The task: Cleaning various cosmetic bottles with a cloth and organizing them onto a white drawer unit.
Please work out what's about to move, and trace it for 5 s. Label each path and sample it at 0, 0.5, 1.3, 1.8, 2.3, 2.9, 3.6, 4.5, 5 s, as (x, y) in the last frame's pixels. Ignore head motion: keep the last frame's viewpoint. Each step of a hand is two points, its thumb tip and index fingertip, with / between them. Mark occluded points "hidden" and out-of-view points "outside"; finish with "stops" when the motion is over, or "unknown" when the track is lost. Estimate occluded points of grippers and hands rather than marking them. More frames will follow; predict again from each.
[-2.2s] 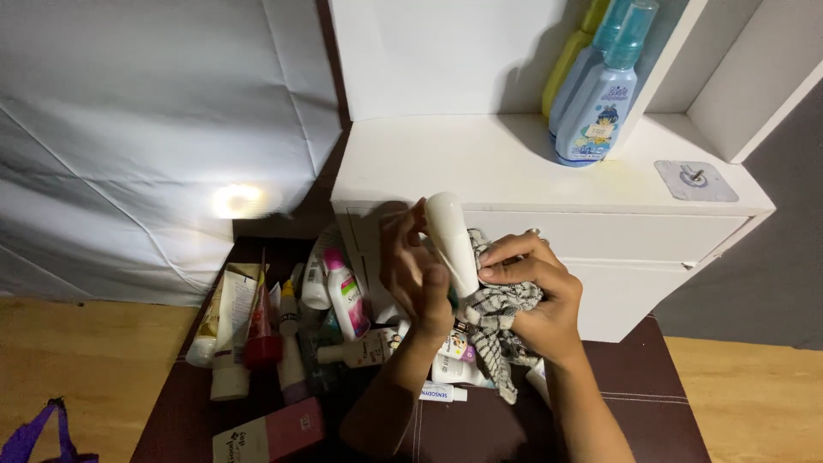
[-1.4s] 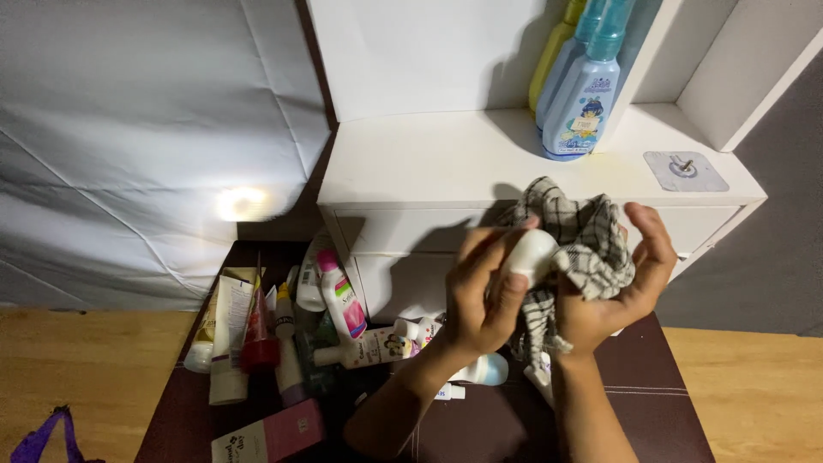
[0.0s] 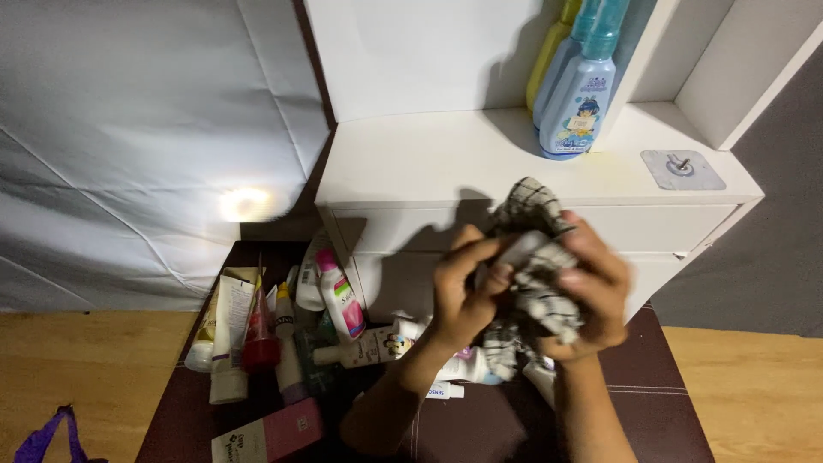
black-and-white checkered cloth: (534, 277) (528, 277) (480, 309) (511, 292) (487, 301) (464, 318) (565, 272) (679, 249) (665, 244)
white and teal Marina lotion bottle: (514, 257) (470, 248) (414, 237) (490, 238) (462, 218) (415, 230) (537, 273) (440, 222) (474, 46)
left hand: (501, 266)/(505, 240) (490, 247)/(496, 230) (378, 236)/(374, 219) (472, 251)/(475, 223) (451, 236)/(457, 241) (391, 249)/(378, 227) (530, 277)/(538, 256) (398, 186)/(403, 136) (505, 14)/outside
right hand: (530, 320)/(557, 269) (542, 295)/(540, 221) (492, 314)/(458, 267) (517, 270)/(527, 226) (501, 311)/(477, 241) (458, 296)/(469, 224) (631, 249)/(647, 226) (777, 228)/(775, 203) (750, 210)/(736, 202)

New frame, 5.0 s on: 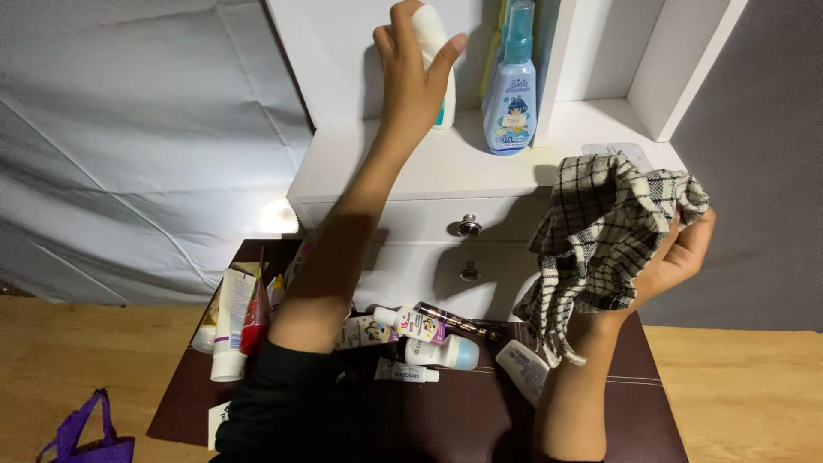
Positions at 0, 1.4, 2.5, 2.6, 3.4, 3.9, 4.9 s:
black-and-white checkered cloth: (607, 238) (484, 276) (425, 318) (429, 327) (495, 330) (432, 327) (424, 320)
white and teal Marina lotion bottle: (436, 67) (445, 81) stops
left hand: (460, 38)/(417, 2) (454, 142)/(413, 89) (416, 339)/(391, 247) (425, 336)/(412, 257) (426, 365)/(443, 326) (400, 325)/(408, 241) (388, 314)/(381, 231)
right hand: (679, 204)/(667, 197) (510, 248)/(517, 211) (470, 308)/(470, 296) (466, 311)/(464, 298) (511, 247)/(522, 221) (502, 350)/(480, 270) (504, 299)/(490, 276)

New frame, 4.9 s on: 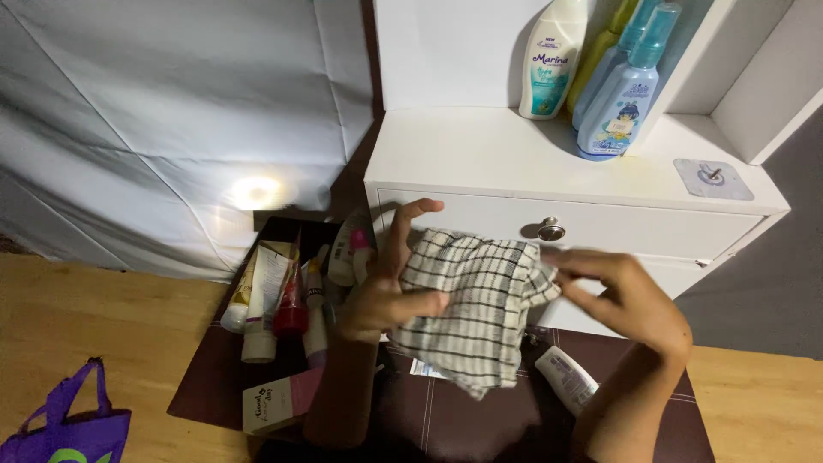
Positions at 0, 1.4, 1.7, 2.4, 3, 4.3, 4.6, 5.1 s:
black-and-white checkered cloth: (472, 306) hidden hidden (531, 247) (535, 220) (527, 234) (528, 268) (574, 230)
white and teal Marina lotion bottle: (567, 379) (579, 381) (580, 320) (530, 211) (489, 228) (500, 220) (487, 212) (520, 244)
left hand: (437, 297)/(437, 210) (560, 399)/(579, 373) (568, 344)/(583, 309) (491, 245)/(515, 230) (468, 211)/(504, 231) (468, 217)/(507, 223) (442, 213)/(484, 223) (479, 228)/(493, 255)

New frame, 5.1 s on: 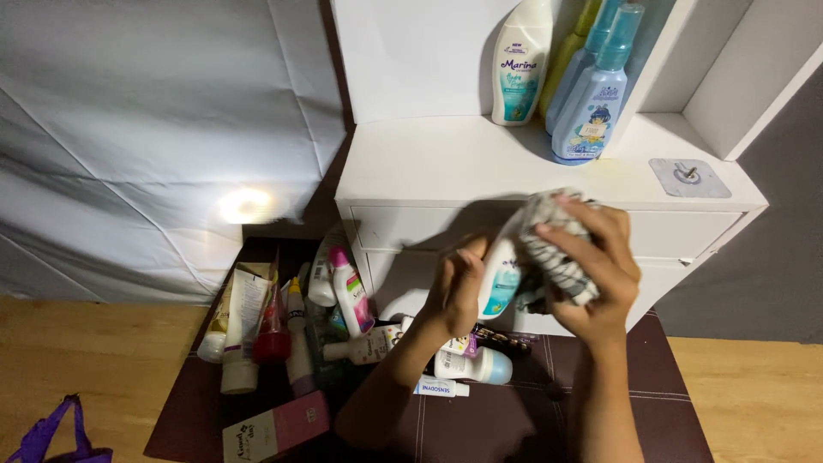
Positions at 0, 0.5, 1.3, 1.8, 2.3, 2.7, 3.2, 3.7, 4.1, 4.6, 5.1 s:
black-and-white checkered cloth: (558, 247) (485, 273) (502, 305) (521, 265) (545, 257) (480, 291) (507, 272) (528, 255) (484, 275) (487, 271) (556, 244)
white and teal Marina lotion bottle: (505, 262) (458, 229) (471, 231) (505, 239) (499, 252) (464, 232) (482, 237) (483, 249) (468, 229) (463, 227) (506, 256)
left hand: (464, 247)/(480, 271) (418, 229)/(460, 220) (425, 220)/(487, 200) (467, 234)/(499, 190) (448, 251)/(509, 197) (388, 229)/(457, 186) (446, 229)/(470, 229) (462, 232)/(482, 236) (432, 224)/(454, 230) (409, 237)/(445, 208) (467, 242)/(499, 225)
right hand: (526, 269)/(531, 233) (470, 301)/(464, 279) (498, 346)/(476, 310) (493, 276)/(508, 246) (541, 267)/(557, 217) (465, 327)/(464, 301) (477, 295)/(482, 276) (516, 259)/(531, 215) (463, 296)/(464, 269) (463, 297)/(463, 265) (544, 253)/(565, 205)

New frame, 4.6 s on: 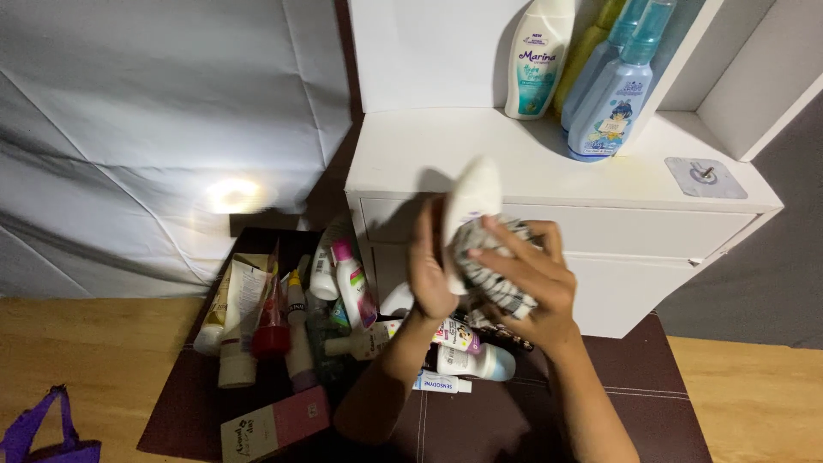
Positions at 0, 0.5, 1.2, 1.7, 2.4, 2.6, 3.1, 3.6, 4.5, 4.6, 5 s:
black-and-white checkered cloth: (495, 266) (567, 241) (503, 293) (505, 272) (501, 262) (467, 291) (566, 256) (536, 260) (556, 269) (581, 263) (564, 253)
white and teal Marina lotion bottle: (471, 221) (514, 252) (489, 231) (495, 229) (494, 227) (454, 220) (505, 270) (496, 253) (509, 265) (516, 275) (500, 267)
left hand: (415, 230)/(452, 201) (475, 236)/(506, 220) (421, 234)/(475, 199) (428, 241)/(442, 216) (428, 231)/(464, 214) (388, 218)/(445, 213) (462, 253)/(496, 237) (448, 248)/(489, 231) (458, 262)/(501, 230) (477, 275)/(519, 245) (459, 263)/(504, 234)
right hand: (469, 293)/(472, 260) (554, 250)/(578, 201) (493, 333)/(482, 296) (476, 307)/(479, 269) (477, 285)/(492, 243) (454, 323)/(447, 279) (521, 277)/(551, 236) (500, 278)/(521, 241) (511, 291)/(536, 253) (537, 280)/(569, 243) (538, 265)/(558, 228)

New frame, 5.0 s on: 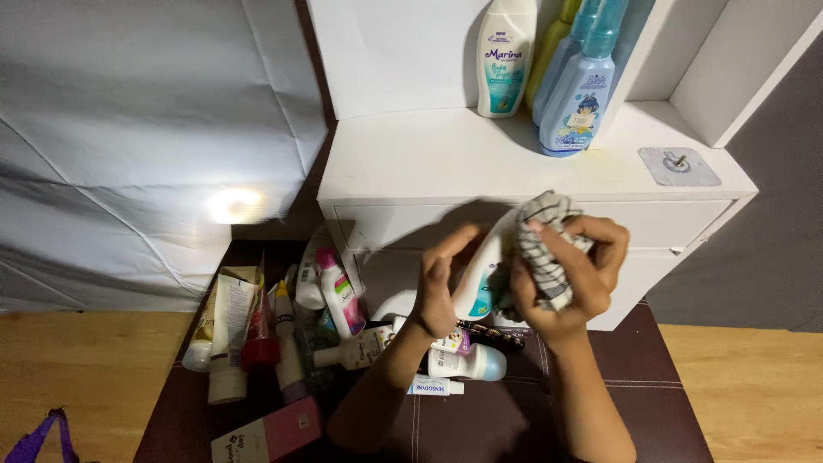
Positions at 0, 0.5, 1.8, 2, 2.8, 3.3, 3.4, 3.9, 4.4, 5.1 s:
black-and-white checkered cloth: (547, 250) (444, 296) (457, 295) (459, 299) (533, 248) (470, 310) (480, 306) (577, 248) (452, 305) (547, 250)
white and teal Marina lotion bottle: (486, 266) (407, 220) (418, 225) (415, 223) (482, 266) (446, 228) (449, 228) (503, 278) (427, 226) (493, 267)
left hand: (443, 265)/(490, 233) (367, 257)/(357, 231) (343, 247)/(384, 206) (340, 248)/(382, 205) (444, 246)/(489, 253) (367, 226)/(433, 207) (371, 229)/(434, 215) (438, 244)/(499, 253) (370, 244)/(410, 220) (451, 267)/(492, 255)
right hand: (522, 263)/(539, 225) (432, 329)/(420, 295) (447, 325)/(436, 293) (452, 332)/(434, 301) (512, 266)/(520, 225) (469, 347)/(446, 310) (476, 344)/(455, 307) (551, 253)/(569, 218) (448, 334)/(431, 297) (521, 263)/(535, 226)

